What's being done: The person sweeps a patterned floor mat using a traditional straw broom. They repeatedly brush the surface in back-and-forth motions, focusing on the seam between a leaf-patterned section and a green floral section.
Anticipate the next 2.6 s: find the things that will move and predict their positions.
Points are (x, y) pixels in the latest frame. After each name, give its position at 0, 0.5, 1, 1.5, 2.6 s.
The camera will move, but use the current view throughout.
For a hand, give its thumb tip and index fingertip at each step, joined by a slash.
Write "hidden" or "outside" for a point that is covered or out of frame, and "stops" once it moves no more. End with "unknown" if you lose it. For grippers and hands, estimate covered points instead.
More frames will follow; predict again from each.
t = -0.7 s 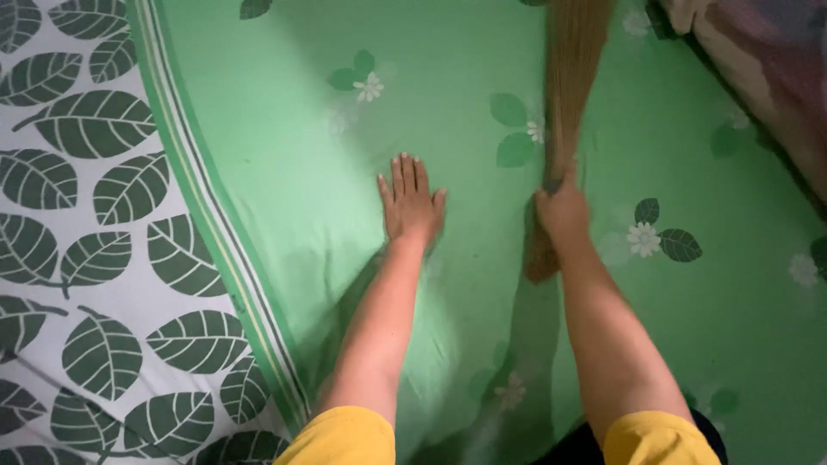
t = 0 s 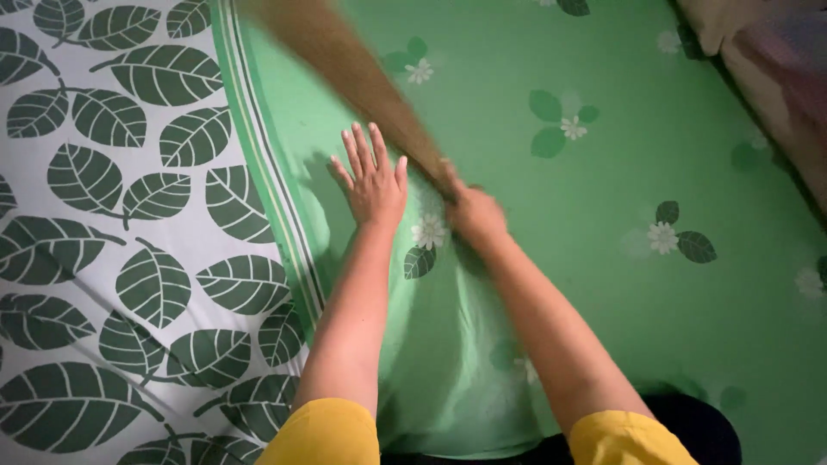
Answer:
straw broom: (368, 93) (577, 109) (224, 166) (456, 94) (468, 94)
left hand: (404, 161)/(373, 129) (391, 195)/(369, 169) (372, 148)/(342, 120) (322, 201)/(289, 177) (344, 211)/(316, 183)
right hand: (452, 205)/(450, 179) (539, 213)/(566, 192) (366, 258)/(363, 240) (448, 203)/(475, 178) (469, 215)/(494, 177)

